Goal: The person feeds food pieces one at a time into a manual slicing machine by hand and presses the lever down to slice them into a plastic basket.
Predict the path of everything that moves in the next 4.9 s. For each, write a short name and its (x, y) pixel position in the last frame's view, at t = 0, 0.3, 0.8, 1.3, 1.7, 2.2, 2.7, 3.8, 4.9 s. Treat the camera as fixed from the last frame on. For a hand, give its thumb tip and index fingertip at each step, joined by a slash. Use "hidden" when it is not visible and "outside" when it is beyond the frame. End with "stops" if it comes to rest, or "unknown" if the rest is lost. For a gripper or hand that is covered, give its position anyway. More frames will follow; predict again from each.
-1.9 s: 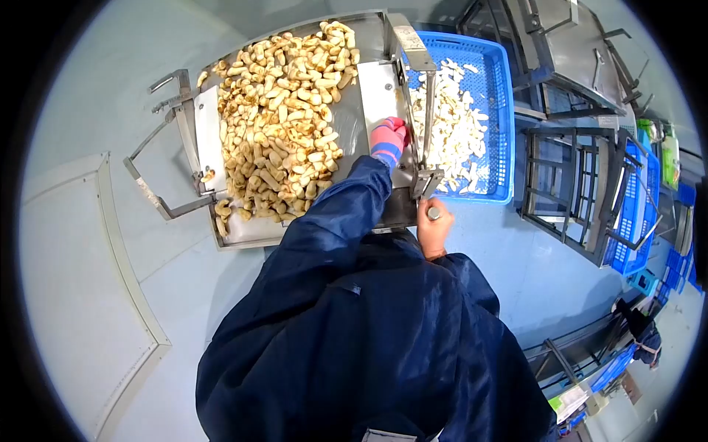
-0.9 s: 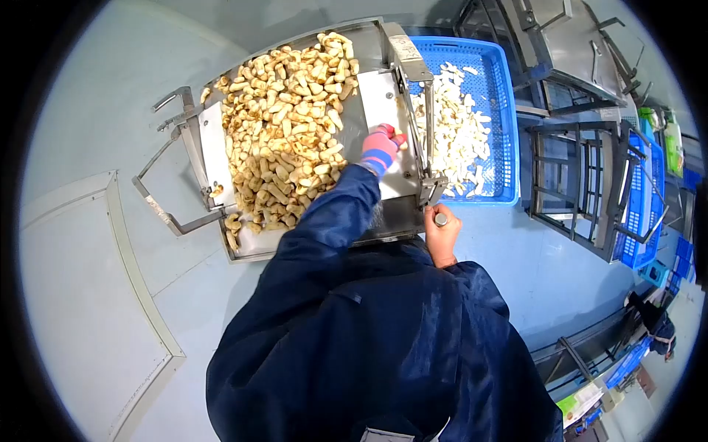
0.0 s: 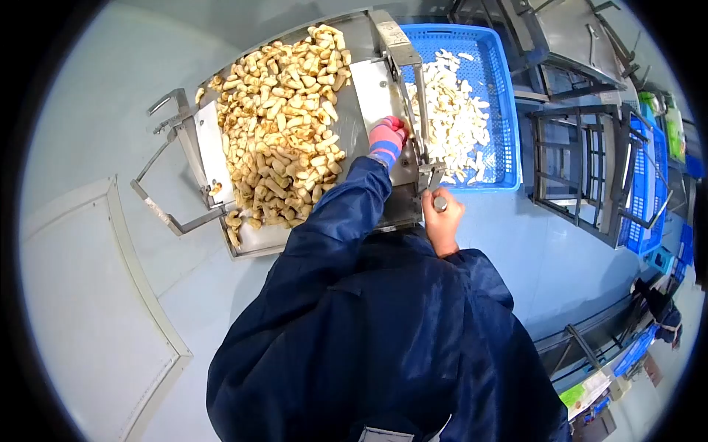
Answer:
pale yellow root piece: hidden hidden hidden hidden (339, 107) (404, 136) (405, 134) (409, 128) hidden
left hand: (403, 131)/(402, 125) (403, 130)/(402, 126) (403, 126)/(402, 122) (348, 116)/(350, 104) (337, 115)/(335, 104) (403, 137)/(400, 133) (404, 136)/(404, 132) (405, 130)/(405, 127) (374, 134)/(366, 134)

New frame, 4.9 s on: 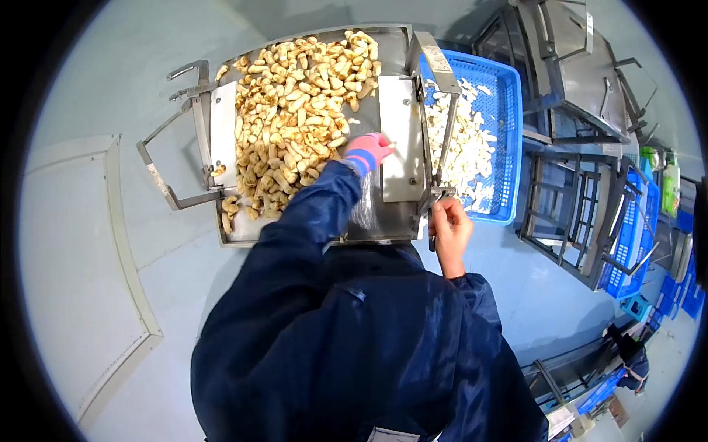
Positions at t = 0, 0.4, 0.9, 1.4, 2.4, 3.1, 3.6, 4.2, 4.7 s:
pale yellow root piece: (393, 146) (418, 142) (418, 136) (419, 137) hidden hidden hidden hidden hidden
left hand: (390, 148)/(382, 146) (416, 146)/(413, 136) (418, 147)/(417, 132) (417, 147)/(418, 132) (348, 108)/(342, 98) (412, 139)/(410, 129) (417, 147)/(416, 133) (418, 142)/(417, 132) (421, 141)/(418, 134)
right hand: (434, 208)/(435, 211) (439, 203)/(439, 222) (431, 213)/(433, 227) (440, 206)/(437, 223) (432, 213)/(432, 228) (436, 207)/(436, 218) (434, 211)/(434, 222) (433, 211)/(435, 222) (431, 214)/(429, 225)

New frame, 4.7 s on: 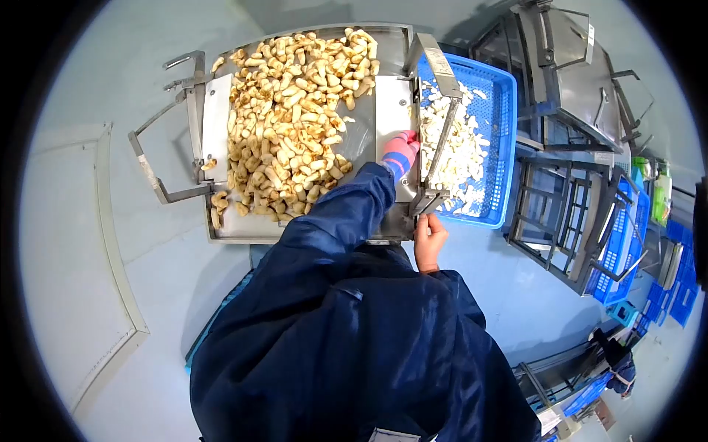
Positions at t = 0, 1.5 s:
left hand: (416, 143)/(413, 135) (413, 153)/(409, 149)

